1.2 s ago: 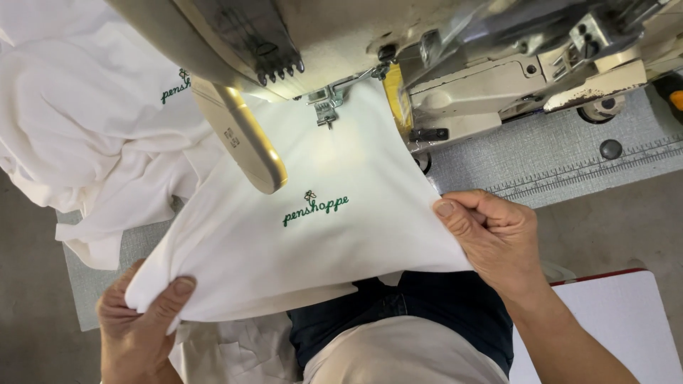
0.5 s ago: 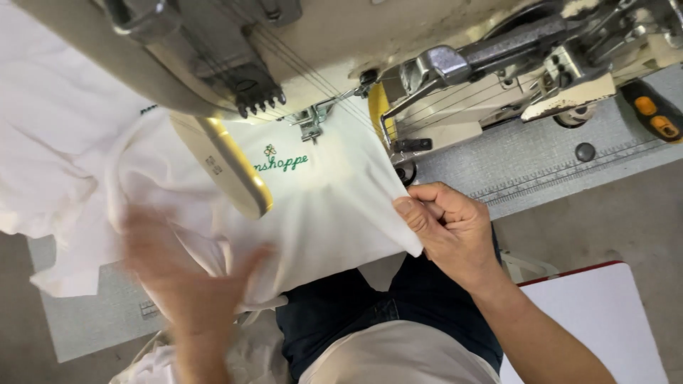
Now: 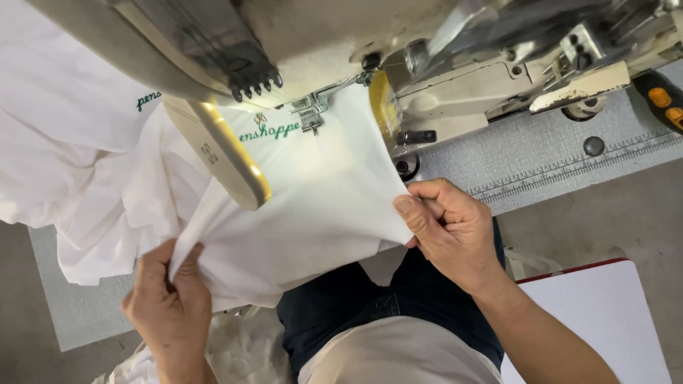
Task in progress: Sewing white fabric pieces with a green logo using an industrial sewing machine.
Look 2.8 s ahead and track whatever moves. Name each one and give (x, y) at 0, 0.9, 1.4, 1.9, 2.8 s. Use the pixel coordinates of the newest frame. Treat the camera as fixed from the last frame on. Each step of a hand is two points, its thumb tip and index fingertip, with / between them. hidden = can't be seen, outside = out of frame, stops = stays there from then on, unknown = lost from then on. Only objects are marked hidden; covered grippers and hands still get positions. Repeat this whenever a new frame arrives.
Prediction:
white fabric piece with green logo: (277, 203) (240, 195) (225, 191) (187, 178) (81, 170)
left hand: (185, 245)/(185, 247) (237, 229)/(231, 228) (200, 211)/(192, 214) (169, 178)/(168, 177) (9, 212)/(21, 215)
right hand: (401, 204)/(403, 202) (384, 190)/(388, 194) (371, 172)/(378, 175) (357, 137)/(371, 151) (330, 106)/(340, 126)

